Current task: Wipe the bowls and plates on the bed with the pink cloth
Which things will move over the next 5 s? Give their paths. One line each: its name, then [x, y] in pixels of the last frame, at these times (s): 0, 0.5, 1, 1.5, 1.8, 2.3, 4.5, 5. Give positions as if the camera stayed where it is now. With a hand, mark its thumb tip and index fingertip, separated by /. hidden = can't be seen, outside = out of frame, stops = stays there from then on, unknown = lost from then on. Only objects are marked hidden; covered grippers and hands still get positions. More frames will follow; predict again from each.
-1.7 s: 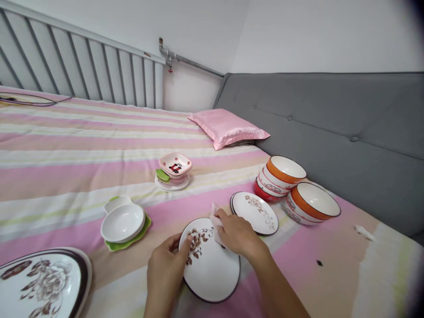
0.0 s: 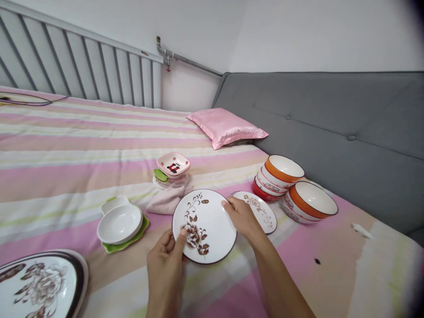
white plate with brown rose pattern: [204, 226] [206, 224] [195, 212] [222, 204] [252, 205] [253, 209] stops
left hand: [190, 226]/[184, 222] [197, 231]/[192, 226] [194, 227]/[185, 219] [193, 225]/[192, 223] [198, 229]/[195, 227] [198, 228]/[195, 228] [201, 230]/[193, 232] [188, 226]/[182, 206]
right hand: [223, 201]/[229, 212] [223, 197]/[225, 209] [217, 208]/[223, 224] [240, 213]/[238, 224] [259, 217]/[253, 225] [263, 213]/[252, 230] [223, 221]/[221, 238] [224, 227]/[223, 243]

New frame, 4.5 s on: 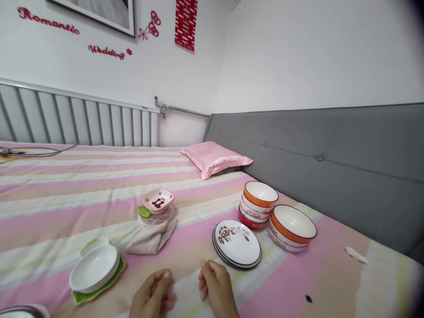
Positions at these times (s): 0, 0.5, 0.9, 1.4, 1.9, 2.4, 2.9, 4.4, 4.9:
pink cloth: [153, 235] [153, 235] [152, 237] outside outside outside outside outside outside
left hand: [174, 269]/[171, 273] [168, 267]/[164, 244] [161, 256]/[157, 245] outside outside outside unknown
right hand: [200, 257]/[201, 279] [201, 264]/[201, 285] [208, 269]/[205, 289] outside/[218, 277] outside outside outside outside outside

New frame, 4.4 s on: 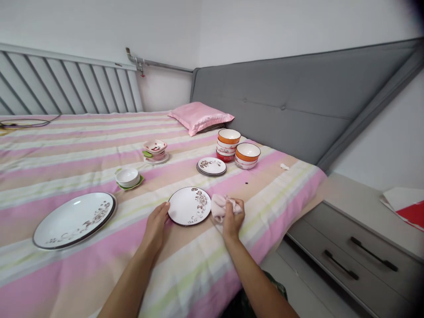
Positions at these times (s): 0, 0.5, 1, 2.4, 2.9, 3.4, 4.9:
pink cloth: [223, 208] [198, 203] [199, 193] [204, 203] [196, 189] [174, 200] [194, 193]
right hand: [230, 202]/[230, 202] [185, 216]/[189, 198] [189, 199]/[193, 188] [197, 209]/[199, 196] [186, 195]/[190, 184] [166, 209]/[166, 196] [188, 197]/[189, 188]

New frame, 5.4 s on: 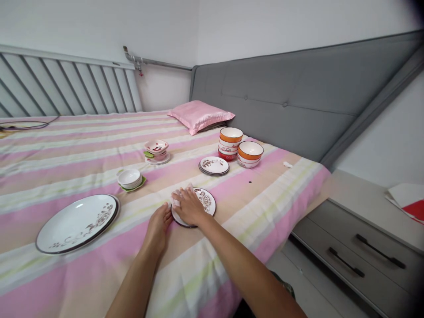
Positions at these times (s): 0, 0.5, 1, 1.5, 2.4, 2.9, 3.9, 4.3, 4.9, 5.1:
pink cloth: [182, 198] [181, 215] [205, 208] [200, 193] [177, 215] [203, 209] [213, 191] [221, 190] stops
white floral plate with dark rim: [193, 206] [194, 207] [194, 207] [193, 207] [193, 207] [194, 207] [195, 205] [182, 193] [189, 207] [191, 212]
left hand: [170, 205]/[173, 203] [170, 205]/[172, 205] [169, 204]/[171, 203] [170, 204]/[173, 202] [169, 204]/[172, 205] [168, 204]/[171, 203] [189, 213]/[182, 203] [176, 206]/[167, 195] [187, 222]/[192, 211] [202, 233]/[203, 221]
right hand: [173, 205]/[173, 194] [175, 225]/[169, 213] [199, 217]/[196, 207] [194, 198]/[194, 189] [173, 229]/[167, 215] [199, 219]/[194, 209] [214, 189]/[209, 189] [228, 186]/[221, 183] unknown

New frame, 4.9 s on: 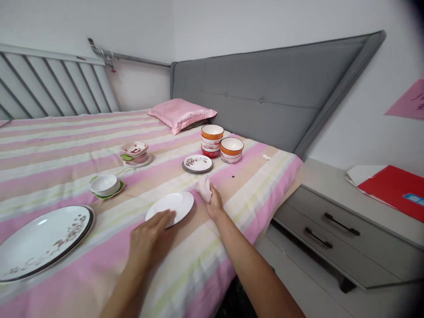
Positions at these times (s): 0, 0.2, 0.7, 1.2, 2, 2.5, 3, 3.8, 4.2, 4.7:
pink cloth: [204, 189] [204, 190] [183, 203] [172, 201] [164, 230] [182, 214] [170, 206] [166, 226] [179, 214] [170, 206]
white floral plate with dark rim: [170, 210] [172, 215] [172, 219] [171, 221] stops
left hand: [169, 226]/[174, 214] [184, 234]/[186, 222] [165, 224]/[151, 214] [155, 220]/[152, 214] [134, 214]/[143, 217] [137, 215]/[145, 217] [138, 214]/[146, 214] [139, 215]/[147, 216] stops

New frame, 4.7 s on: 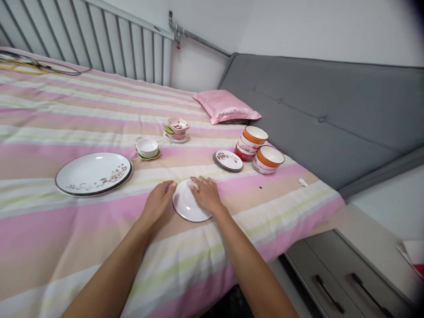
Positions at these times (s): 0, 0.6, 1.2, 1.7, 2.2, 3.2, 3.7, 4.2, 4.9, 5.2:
pink cloth: [197, 185] [190, 193] [202, 198] [195, 186] [183, 196] [202, 201] [195, 192] [194, 188] [198, 197] [199, 197]
left hand: [175, 183]/[177, 184] [176, 184]/[178, 185] [176, 184]/[178, 184] [176, 183]/[178, 184] [176, 183]/[178, 185] [176, 183]/[179, 186] [176, 184]/[177, 184] [193, 199]/[189, 182] [185, 193]/[187, 196] [186, 193]/[188, 197]
right hand: [192, 186]/[192, 178] [179, 201]/[176, 191] [199, 205]/[196, 192] [189, 187]/[189, 180] [175, 203]/[170, 195] [204, 199]/[204, 188] [194, 188]/[193, 181] [202, 175]/[193, 167] [220, 173]/[213, 182] [224, 169]/[217, 177]

